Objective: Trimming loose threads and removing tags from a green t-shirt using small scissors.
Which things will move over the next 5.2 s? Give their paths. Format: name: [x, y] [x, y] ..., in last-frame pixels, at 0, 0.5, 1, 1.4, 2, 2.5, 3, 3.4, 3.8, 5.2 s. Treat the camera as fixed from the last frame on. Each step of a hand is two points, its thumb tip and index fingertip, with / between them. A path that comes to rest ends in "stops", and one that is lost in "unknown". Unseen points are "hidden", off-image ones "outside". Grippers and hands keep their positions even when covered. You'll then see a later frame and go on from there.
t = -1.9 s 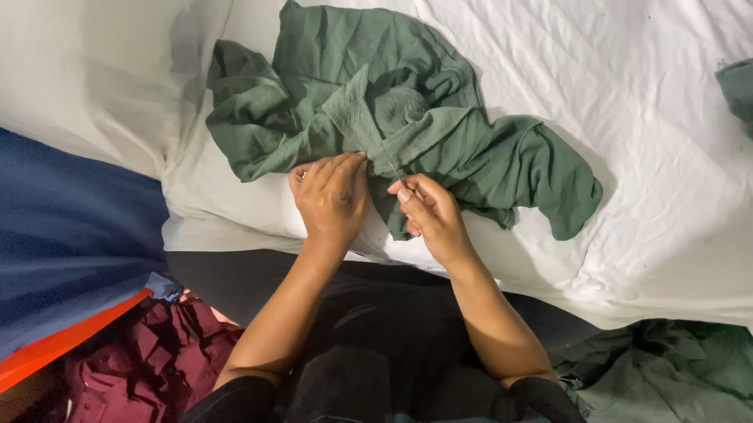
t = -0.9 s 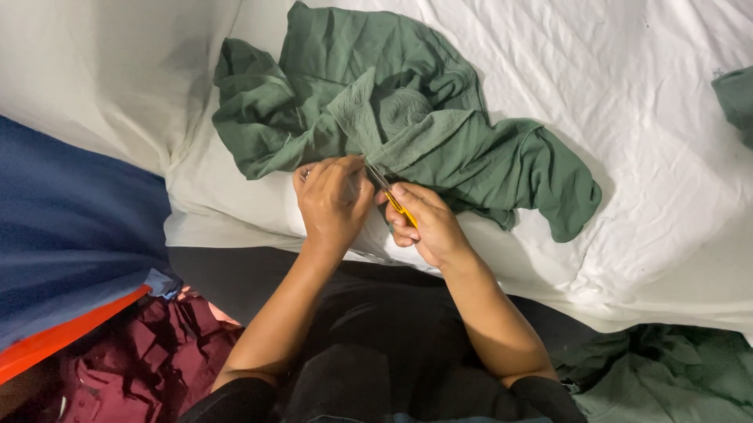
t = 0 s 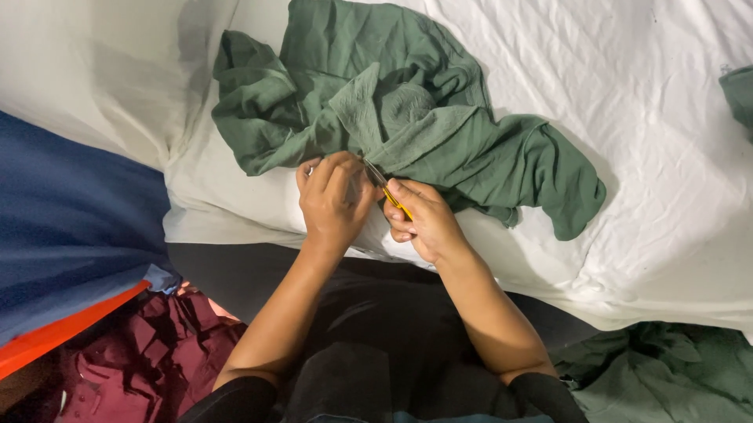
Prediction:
small yellow-handled scissors: [387, 192] [387, 194] [386, 192] [388, 195] [408, 192] [393, 195] stops
right hand: [392, 180]/[384, 194] [390, 182]/[386, 198] [387, 181]/[385, 198] [390, 180]/[383, 199] [414, 182]/[394, 187] [399, 184]/[382, 198] [387, 181]/[387, 206] [388, 178]/[390, 204] [386, 179]/[387, 201] [389, 175]/[398, 204]

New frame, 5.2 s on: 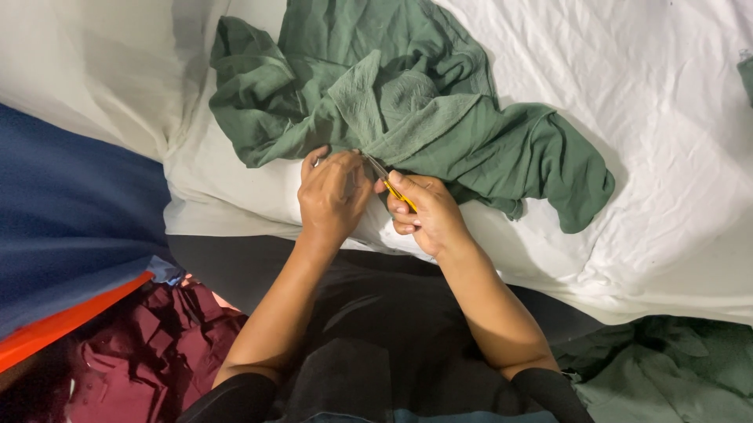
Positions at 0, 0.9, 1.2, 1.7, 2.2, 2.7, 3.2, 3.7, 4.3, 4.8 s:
small yellow-handled scissors: [391, 186] [406, 196] [394, 192] [387, 186] [385, 185] [387, 186] [421, 182] [414, 177] [407, 179] [386, 185]
left hand: [357, 168]/[361, 163] [359, 162]/[361, 157] [357, 164]/[359, 161] [358, 165]/[360, 162] [359, 166]/[359, 164] [360, 169]/[360, 165] [369, 151]/[364, 155] [348, 159]/[350, 162] [361, 157]/[360, 159] [351, 163]/[355, 170]
right hand: [390, 166]/[399, 195] [412, 188]/[394, 197] [399, 182]/[384, 193] [389, 173]/[386, 197] [387, 177]/[381, 194] [391, 177]/[382, 194] [429, 175]/[408, 175] [418, 188]/[408, 175] [409, 191]/[414, 171] [397, 184]/[381, 196]

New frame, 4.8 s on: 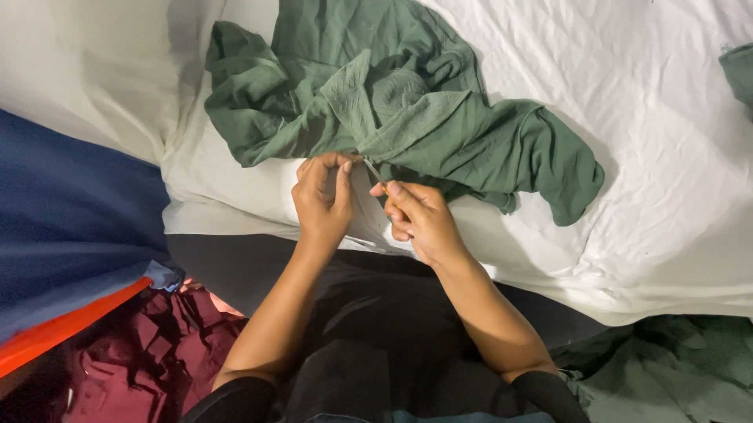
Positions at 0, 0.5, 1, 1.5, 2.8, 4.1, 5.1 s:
small yellow-handled scissors: [380, 182] [434, 154] [445, 139] [455, 135] [442, 143] [569, 138] [519, 176]
left hand: [345, 161]/[350, 168] [369, 153]/[361, 140] [350, 143]/[349, 132] [390, 154]/[384, 145] [337, 113]/[295, 69] [353, 163]/[373, 141] [353, 177]/[363, 170]
right hand: [391, 181]/[376, 193] [407, 163]/[419, 142] [426, 134]/[429, 138] [433, 138]/[433, 140] [420, 139]/[441, 118] [547, 141]/[546, 130] [507, 158]/[509, 158]

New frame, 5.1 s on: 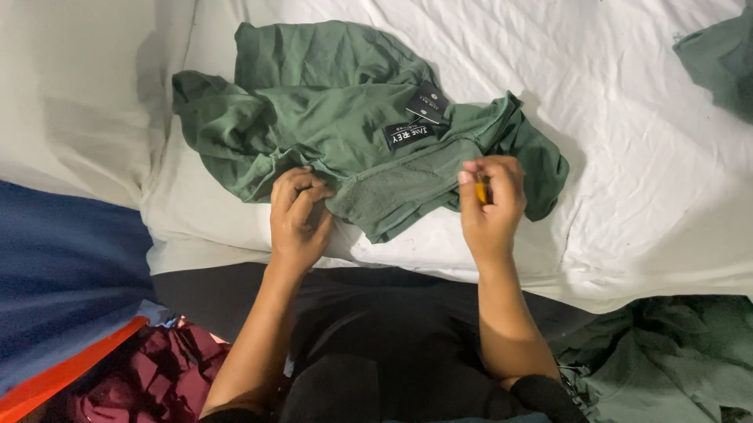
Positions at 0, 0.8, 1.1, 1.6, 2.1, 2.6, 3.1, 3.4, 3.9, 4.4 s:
small yellow-handled scissors: [481, 186] [497, 175] [484, 179] [459, 188] [393, 160] [418, 206] [449, 169] [459, 174] [422, 201] [401, 188]
left hand: [324, 202]/[331, 195] [350, 183]/[348, 156] [352, 188]/[350, 157] [359, 222]/[348, 156] [351, 216]/[359, 195] [348, 194]/[352, 178] [358, 171]/[364, 171] [354, 167]/[360, 164] [346, 195]/[362, 166] [259, 126]/[269, 93]
right hand: [467, 169]/[469, 169] [479, 159]/[482, 161] [386, 166]/[388, 155] [436, 177]/[433, 188] [381, 157]/[388, 153] [382, 210]/[404, 192] [422, 172]/[421, 172] [436, 168]/[431, 162] [408, 192]/[405, 182] [403, 213]/[417, 154]

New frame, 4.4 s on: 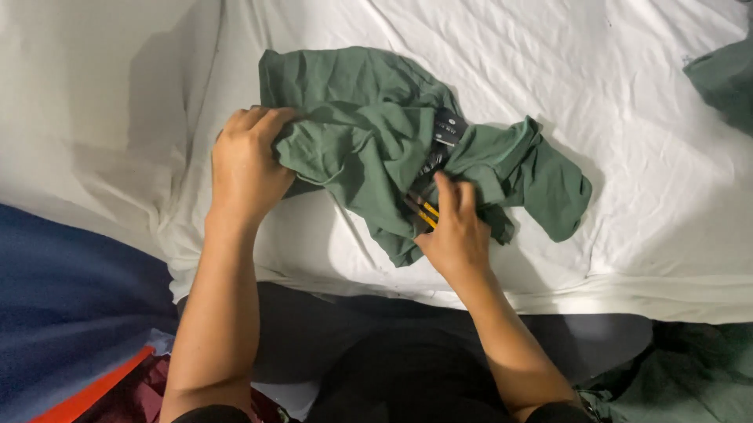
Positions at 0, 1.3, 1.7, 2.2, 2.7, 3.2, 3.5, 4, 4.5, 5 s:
green t-shirt: [398, 143] [415, 132] [417, 136] [417, 131] [425, 131] [427, 129] [418, 154] [407, 104] [422, 139] [419, 146]
small yellow-handled scissors: [424, 210] [479, 231] [483, 212] [474, 179] [495, 170] [504, 212] [542, 251] [681, 151] [580, 217] [487, 223]
left hand: [285, 152]/[297, 120] [294, 159]/[273, 147] [333, 182]/[318, 148] [306, 144]/[300, 142] [286, 154]/[279, 158] [291, 147]/[286, 151] [320, 252]/[328, 210] [220, 89]/[214, 96] [354, 271]/[358, 254] [340, 194]/[344, 180]
right hand: [426, 235]/[440, 177] [472, 225]/[470, 225] [472, 204]/[474, 198] [462, 179]/[479, 166] [476, 164]/[482, 179] [488, 195]/[493, 195] [524, 239]/[532, 235] [644, 102]/[667, 116] [561, 209]/[567, 211] [466, 216]/[472, 216]

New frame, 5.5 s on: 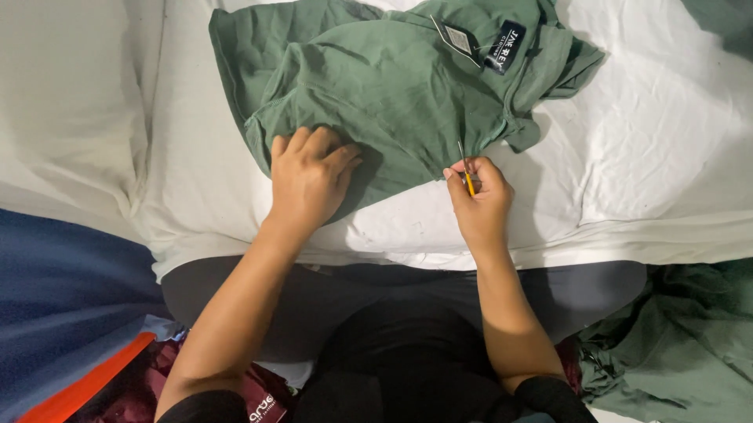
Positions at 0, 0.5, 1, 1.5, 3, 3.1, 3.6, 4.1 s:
small yellow-handled scissors: [467, 174] [488, 168] [520, 164] [445, 159] [428, 230] [439, 235] [474, 190] [446, 223]
left hand: [357, 157]/[354, 155] [385, 243]/[360, 251] [319, 154]/[309, 133] [353, 164]/[327, 125] [331, 151]/[315, 137] [313, 143]/[293, 133] [298, 178]/[337, 177] [324, 223]/[339, 180]
right hand: [451, 171]/[455, 173] [466, 161]/[471, 162] [499, 151]/[506, 150] [432, 142]/[435, 135] [402, 228]/[404, 210] [399, 245]/[401, 218] [467, 183]/[466, 168] [431, 211]/[427, 205]

